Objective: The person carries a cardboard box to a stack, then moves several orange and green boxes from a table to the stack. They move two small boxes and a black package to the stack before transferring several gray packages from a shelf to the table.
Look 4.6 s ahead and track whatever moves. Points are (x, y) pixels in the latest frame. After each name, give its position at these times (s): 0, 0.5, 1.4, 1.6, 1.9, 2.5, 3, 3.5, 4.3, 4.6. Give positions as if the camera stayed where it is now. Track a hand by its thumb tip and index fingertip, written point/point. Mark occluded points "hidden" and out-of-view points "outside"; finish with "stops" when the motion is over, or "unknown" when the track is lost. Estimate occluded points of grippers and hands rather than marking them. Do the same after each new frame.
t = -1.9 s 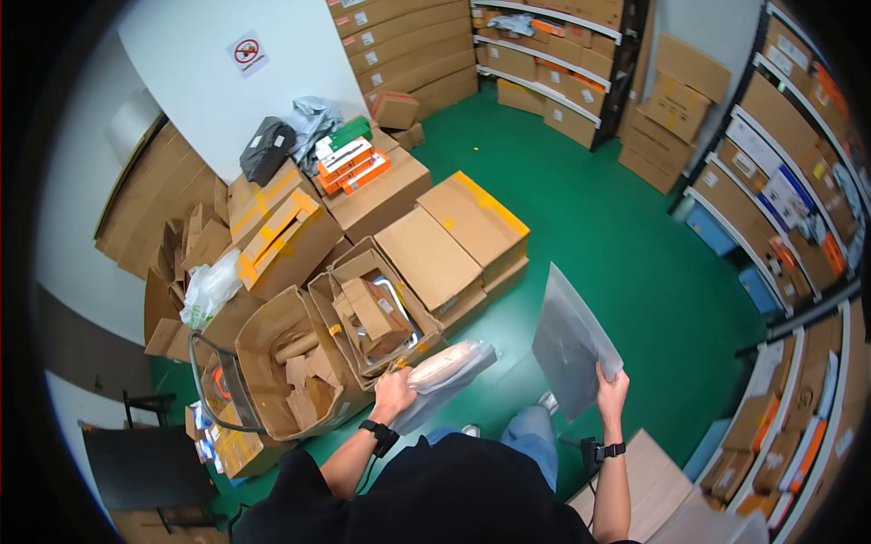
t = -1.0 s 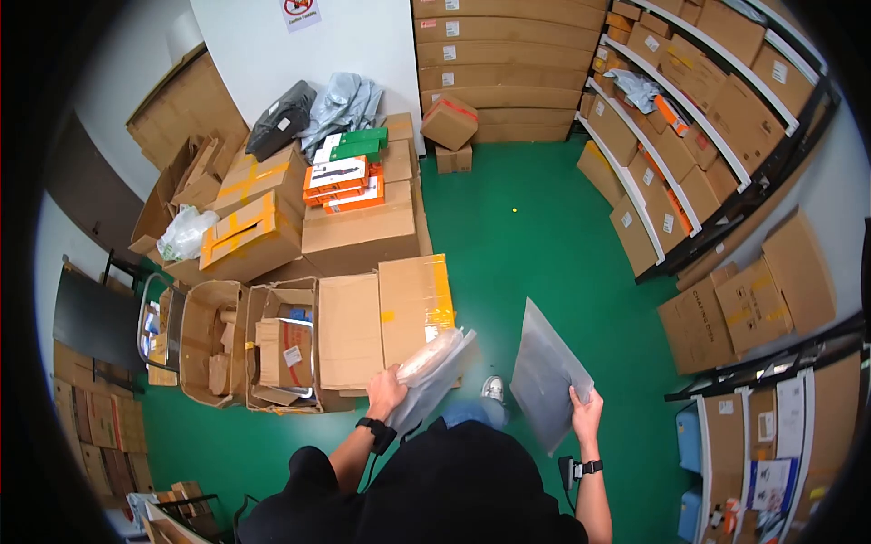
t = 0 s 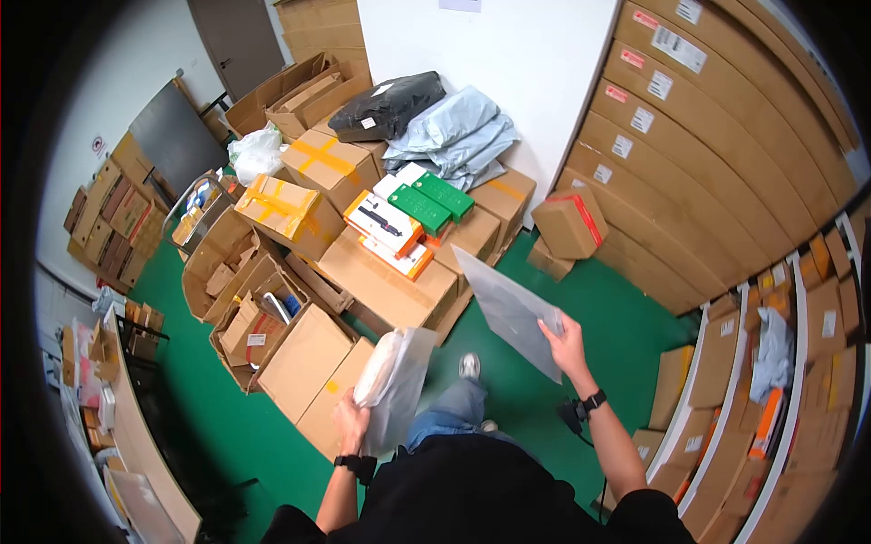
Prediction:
beige garment in clear bag: (391, 378) (404, 311) (425, 93) (437, 128) (437, 124) (448, 143) (448, 143) (448, 143) hidden hidden
flat gray translucent package: (510, 310) (422, 141) (440, 166) (455, 180) (455, 180) (455, 180) hidden hidden hidden hidden
left hand: (365, 403)/(360, 389) (392, 302)/(384, 293) (452, 77)/(454, 61) (469, 111)/(463, 94) (467, 111)/(456, 98) (596, 395)/(596, 401) (566, 481)/(565, 482) outside outside (210, 541)/(212, 542)
right hand: (542, 321)/(544, 309) (454, 82)/(454, 78) (490, 92)/(485, 99) (501, 100)/(497, 107) (498, 111)/(495, 116) (513, 211)/(514, 212) (485, 312)/(486, 307) (378, 446)/(378, 444) (276, 484)/(281, 481) (243, 456)/(248, 453)

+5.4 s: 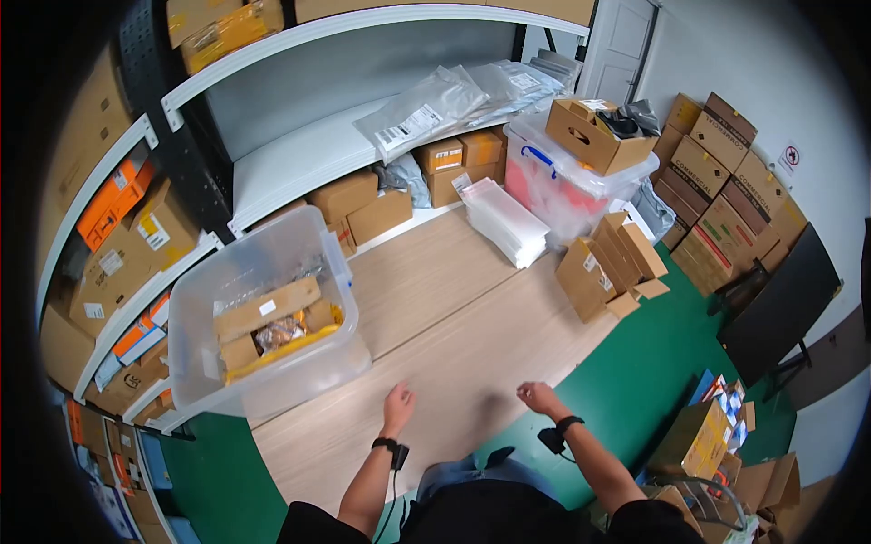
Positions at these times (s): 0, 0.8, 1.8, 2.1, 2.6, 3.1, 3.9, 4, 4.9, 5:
white garment in frosted bag: (419, 113) (429, 110) (494, 324) (531, 299) (531, 299) (531, 299) hidden hidden hidden hidden
olive garment bag with pink sticker: hidden hidden (462, 239) (480, 348) (484, 333) (480, 342) hidden hidden hidden hidden
gray garment bag with shipping label: hidden (466, 102) (466, 102) (466, 102) (466, 102) (471, 105) (484, 345) (480, 347) (494, 354) (494, 354)
white padded package with label: hidden hidden hidden hidden hidden hidden (477, 101) (477, 101) (477, 123) (481, 139)
left hand: (415, 393)/(407, 383) (446, 122)/(446, 100) (512, 373)/(495, 352) (495, 403)/(475, 391) (519, 369)/(497, 345) (503, 370)/(499, 346) (516, 388)/(500, 352) (508, 385)/(495, 353) (516, 413)/(494, 395) (510, 415)/(486, 405)
right hand: (518, 394)/(520, 392) (510, 94)/(510, 94) (509, 236)/(502, 237) (524, 355)/(524, 358) (509, 109)/(530, 104) (494, 107)/(495, 110) (528, 323)/(531, 327) (522, 302)/(527, 310) (468, 140)/(465, 142) (475, 153)/(472, 155)

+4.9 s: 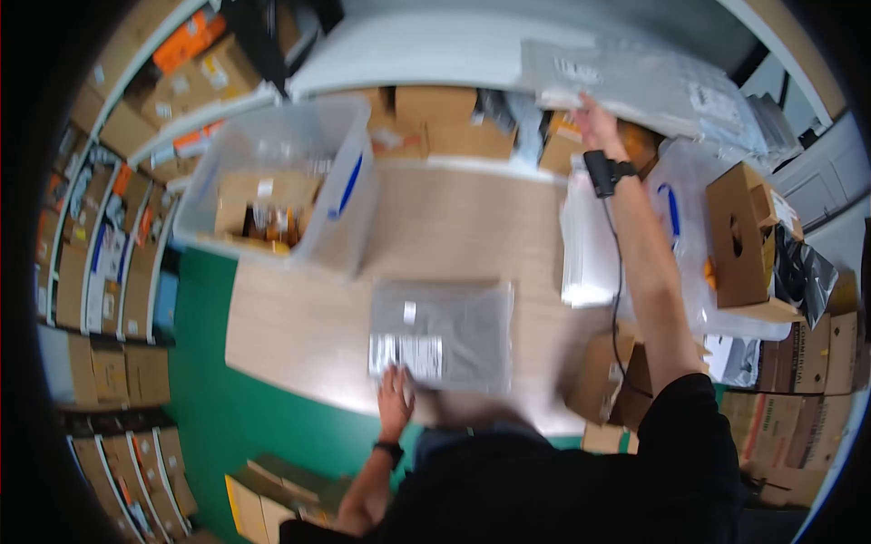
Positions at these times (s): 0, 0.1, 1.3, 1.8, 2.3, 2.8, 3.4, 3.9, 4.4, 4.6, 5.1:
white padded package with label: (606, 79) (590, 100) (435, 334) (436, 365) (396, 467) (322, 543) (236, 529) (199, 506) (179, 495) (175, 505) (208, 542)
left hand: (411, 396)/(402, 368) (404, 393)/(389, 368) (380, 344)/(373, 333) (386, 377)/(398, 383) (382, 510)/(390, 496) outside outside (204, 524)/(211, 523) (178, 505)/(185, 507) (171, 511)/(178, 513) (199, 541)/(208, 543)
right hand: (578, 92)/(577, 93) (569, 112)/(566, 112) (484, 350)/(494, 343) (485, 366)/(477, 372) (431, 449)/(434, 437) (317, 525)/(320, 512) (216, 509)/(223, 505) (182, 489)/(189, 485) (162, 481)/(168, 480) (158, 493)/(165, 494) (192, 541)/(200, 541)

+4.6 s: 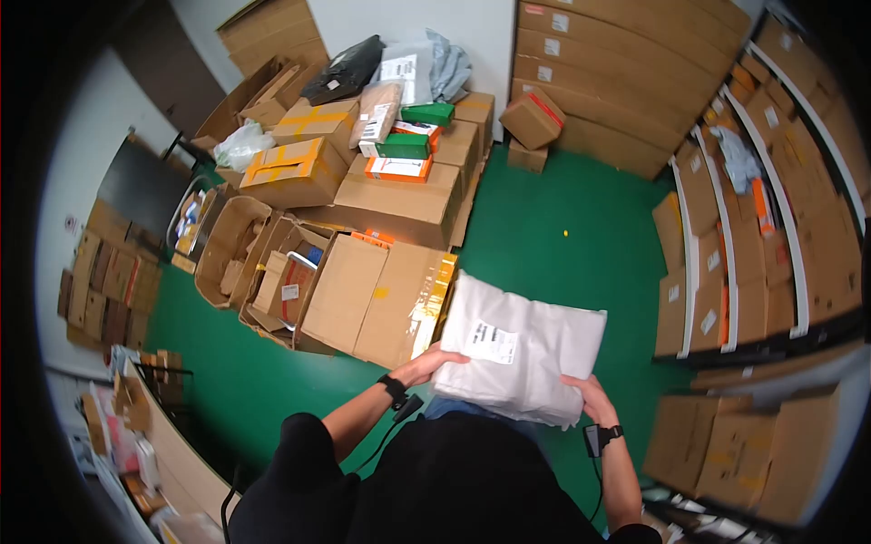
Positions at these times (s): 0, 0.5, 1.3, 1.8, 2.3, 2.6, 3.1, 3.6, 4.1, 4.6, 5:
white padded package with label: (520, 348) (484, 264) (472, 160) (502, 119) (487, 109) (492, 115) (500, 121) stops
orange and white selfie stick box: (373, 238) (373, 238) (373, 238) (373, 238) (373, 238) (373, 238) (373, 238) (373, 238) (373, 238) (373, 238) (392, 249)
left hand: (468, 362)/(474, 346) (450, 270)/(448, 267) (468, 146)/(464, 156) (493, 103)/(491, 110) (484, 109)/(481, 119) (502, 122)/(497, 130) (609, 171)/(609, 179) (653, 204)/(651, 209) (611, 268)/(611, 279) (462, 271)/(457, 293) (407, 238)/(398, 255)
right hand: (563, 378)/(562, 368) (520, 235)/(518, 237) (492, 113)/(490, 122) (519, 86)/(518, 93) (501, 86)/(500, 76) (500, 98)/(492, 93) (540, 104)/(539, 106) (540, 135)/(538, 133) (516, 184)/(513, 183) (438, 208)/(443, 217) (433, 247)/(438, 248)

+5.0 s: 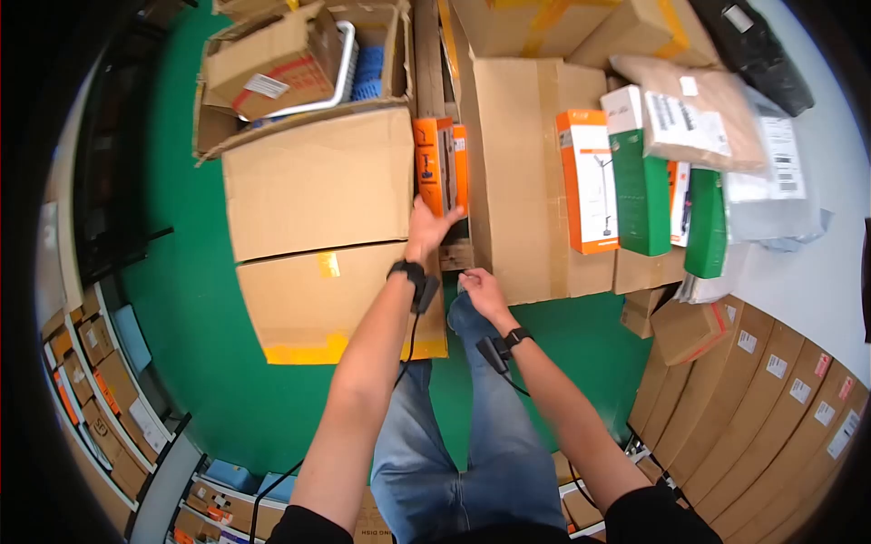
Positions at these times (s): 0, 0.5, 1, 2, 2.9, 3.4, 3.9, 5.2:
orange and white selfie stick box: (435, 166) (452, 143) (294, 237) (295, 232) (528, 145) (564, 156) (564, 156) hidden
orange and white selfie stick box: (460, 170) (454, 167) (448, 163) (474, 115) (492, 142) (501, 156) (501, 156) hidden
left hand: (459, 210)/(423, 194) (477, 147)/(446, 140) (310, 245)/(280, 227) (298, 249)/(266, 227) (557, 173)/(538, 164) (314, 384)/(305, 372) (220, 488)/(223, 486) (61, 263)/(66, 262)
right hand: (460, 274)/(464, 274) (464, 274)/(465, 274) (450, 162)/(455, 160) (485, 112)/(517, 104) (564, 268)/(547, 269) (568, 392)/(576, 388) (242, 428)/(242, 419) (93, 163)/(100, 157)

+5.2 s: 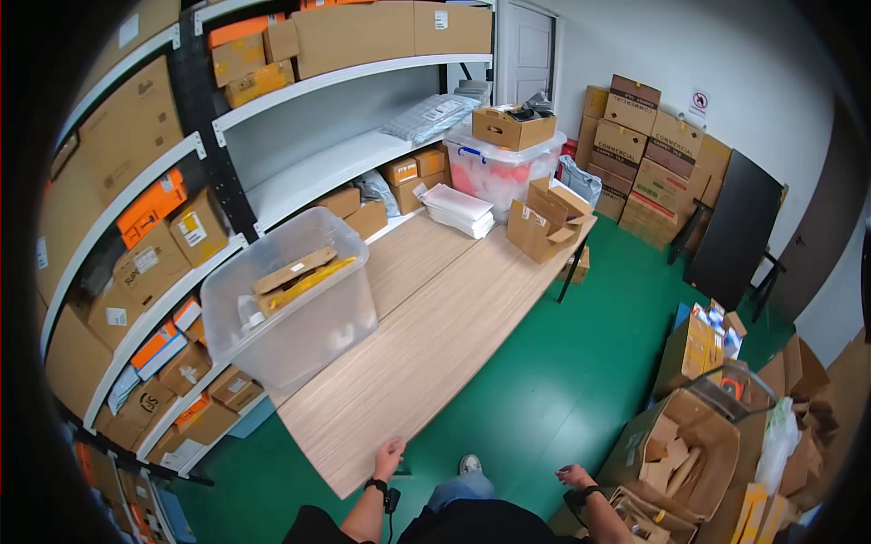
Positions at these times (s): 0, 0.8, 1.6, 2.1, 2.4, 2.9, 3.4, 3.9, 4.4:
checkered garment in clear bag: (429, 117) (429, 117) (443, 118) (439, 123) (444, 163) (461, 282) (460, 290) (463, 275) (463, 275)
light blue poly mailer: hidden hidden (479, 85) (479, 85) (479, 85) (479, 85) (454, 99) (451, 102) (461, 107)
left hand: (404, 439)/(400, 436) (446, 355)/(417, 363) (457, 315)/(431, 328) (459, 309)/(446, 324) (433, 237)/(437, 249) (458, 304)/(443, 312) (453, 315)/(442, 328) (443, 268)/(421, 273) (426, 170)/(421, 175)
right hand: (556, 473)/(559, 474) (515, 271)/(516, 274) (448, 123)/(455, 127) (450, 117)/(449, 119) (466, 153)/(465, 154) (487, 249)/(491, 250) (441, 128)/(437, 119) (444, 133)/(441, 130) (454, 161)/(448, 143)

